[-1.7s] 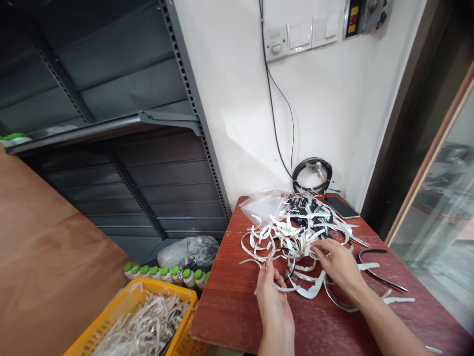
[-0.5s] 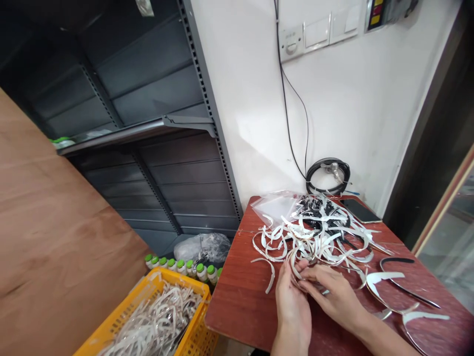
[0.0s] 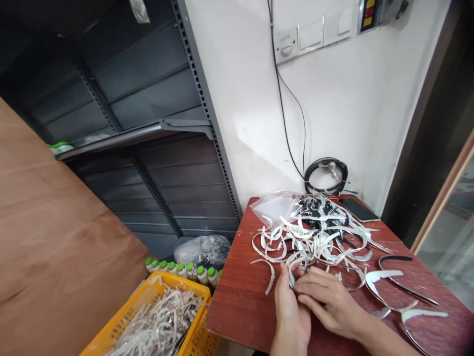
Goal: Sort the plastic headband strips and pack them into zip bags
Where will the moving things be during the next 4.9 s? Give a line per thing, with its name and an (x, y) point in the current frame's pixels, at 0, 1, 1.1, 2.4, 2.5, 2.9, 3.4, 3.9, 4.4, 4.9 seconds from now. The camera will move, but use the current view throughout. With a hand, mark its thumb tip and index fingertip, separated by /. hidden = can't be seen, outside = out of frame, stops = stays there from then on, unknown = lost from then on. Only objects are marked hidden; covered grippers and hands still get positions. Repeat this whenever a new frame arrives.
bundle of white headband strips: (293, 271) (296, 283) (294, 282) (288, 280) (288, 281) (289, 282) (289, 281) (291, 283) (295, 284) (295, 284)
white headband strip: hidden (317, 265) (311, 255) hidden hidden hidden hidden hidden hidden hidden
white headband strip: hidden hidden hidden hidden hidden hidden (328, 297) (331, 295) (304, 263) (294, 279)
left hand: (286, 263)/(298, 264) (288, 262)/(303, 263) (286, 262)/(299, 262) (281, 263)/(285, 259) (281, 264)/(286, 259) (281, 263)/(285, 258) (282, 264)/(287, 258) (283, 264)/(288, 258) (285, 263)/(295, 262) (284, 263)/(295, 261)
right hand: (304, 299)/(294, 293) (341, 254)/(334, 252) (342, 255)/(335, 252) (327, 267)/(316, 259) (326, 269)/(317, 265) (322, 261)/(326, 269) (333, 247)/(331, 240) (338, 253)/(334, 242) (327, 270)/(327, 270) (317, 285)/(314, 287)

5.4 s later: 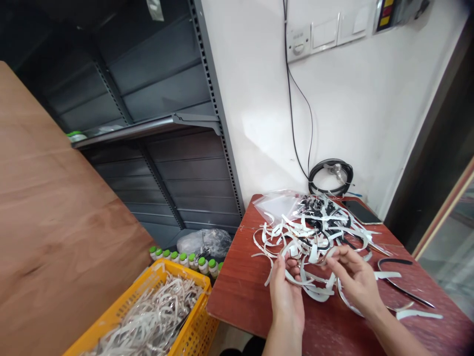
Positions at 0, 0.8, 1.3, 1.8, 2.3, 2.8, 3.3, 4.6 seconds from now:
bundle of white headband strips: (289, 274) (294, 278) (293, 277) (297, 265) (293, 271) (297, 274) (298, 278) (296, 278)
white headband strip: hidden hidden hidden hidden hidden hidden (311, 267) (331, 269)
left hand: (284, 256)/(289, 254) (286, 256)/(291, 255) (286, 257)/(293, 254) (310, 264)/(302, 255) (283, 254)/(291, 252) (287, 254)/(300, 255) (289, 255)/(301, 256) (287, 253)/(303, 257)
right hand: (327, 260)/(331, 259) (309, 270)/(306, 276) (311, 262)/(312, 269) (314, 258)/(316, 265) (307, 278)/(308, 284) (307, 292)/(308, 293) (326, 259)/(318, 253) (334, 250)/(333, 250)

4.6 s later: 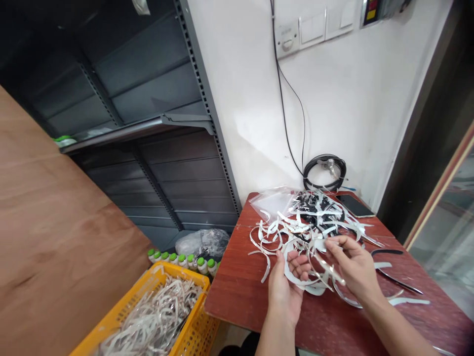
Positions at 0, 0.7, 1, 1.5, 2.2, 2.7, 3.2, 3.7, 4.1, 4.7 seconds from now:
bundle of white headband strips: (290, 274) (298, 285) (298, 285) (293, 277) (300, 282) (271, 269) (283, 273) (298, 285) (301, 284) (281, 274)
white headband strip: (323, 263) (303, 291) hidden hidden hidden hidden hidden hidden hidden hidden
white headband strip: hidden hidden hidden (313, 285) (313, 285) (313, 285) (295, 283) (297, 289) hidden hidden
left hand: (281, 250)/(296, 253) (286, 252)/(305, 261) (287, 252)/(305, 263) (279, 251)/(299, 256) (290, 254)/(311, 274) (256, 253)/(270, 251) (269, 252)/(283, 254) (285, 253)/(300, 258) (292, 254)/(306, 262) (271, 253)/(279, 258)
right hand: (325, 244)/(325, 245) (309, 262)/(306, 263) (310, 263)/(305, 258) (316, 256)/(316, 257) (311, 259)/(308, 258) (312, 259)/(312, 262) (306, 256)/(305, 259) (312, 257)/(312, 262) (313, 258)/(311, 258) (313, 260)/(320, 267)

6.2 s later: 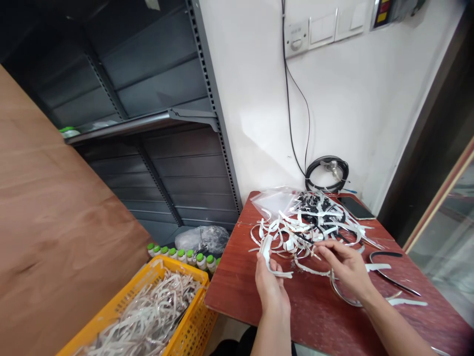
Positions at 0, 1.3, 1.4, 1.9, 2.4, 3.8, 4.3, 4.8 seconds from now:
right hand: (318, 251)/(313, 250) (277, 258)/(282, 267) (277, 259)/(280, 268) (295, 231)/(293, 235) (296, 238)/(296, 246) (283, 262)/(281, 270) (284, 264)/(283, 270) (300, 237)/(295, 239)

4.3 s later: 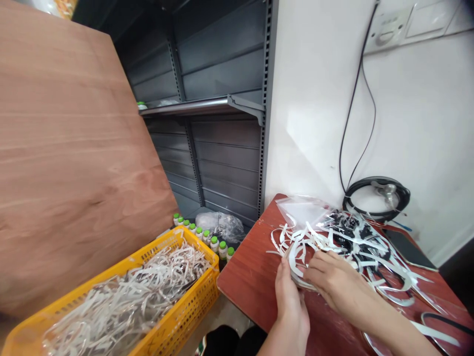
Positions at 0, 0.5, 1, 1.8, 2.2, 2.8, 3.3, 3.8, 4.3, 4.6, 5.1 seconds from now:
right hand: (310, 277)/(307, 284) (333, 256)/(325, 256) (329, 246)/(323, 246) (341, 245)/(347, 252) (348, 237)/(346, 228) (358, 259)/(357, 265) (334, 257)/(332, 262) (309, 278)/(310, 287) (322, 265)/(317, 272) (358, 255)/(353, 256) (355, 259)/(351, 263)

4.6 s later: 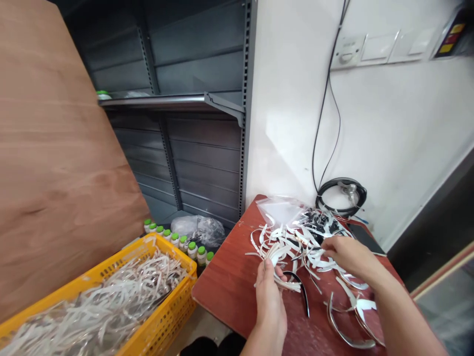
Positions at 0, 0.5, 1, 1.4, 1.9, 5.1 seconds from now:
right hand: (328, 250)/(324, 252) (326, 254)/(322, 258) (310, 255)/(305, 256) (290, 275)/(284, 284) (290, 275)/(285, 279) (287, 267)/(287, 265)

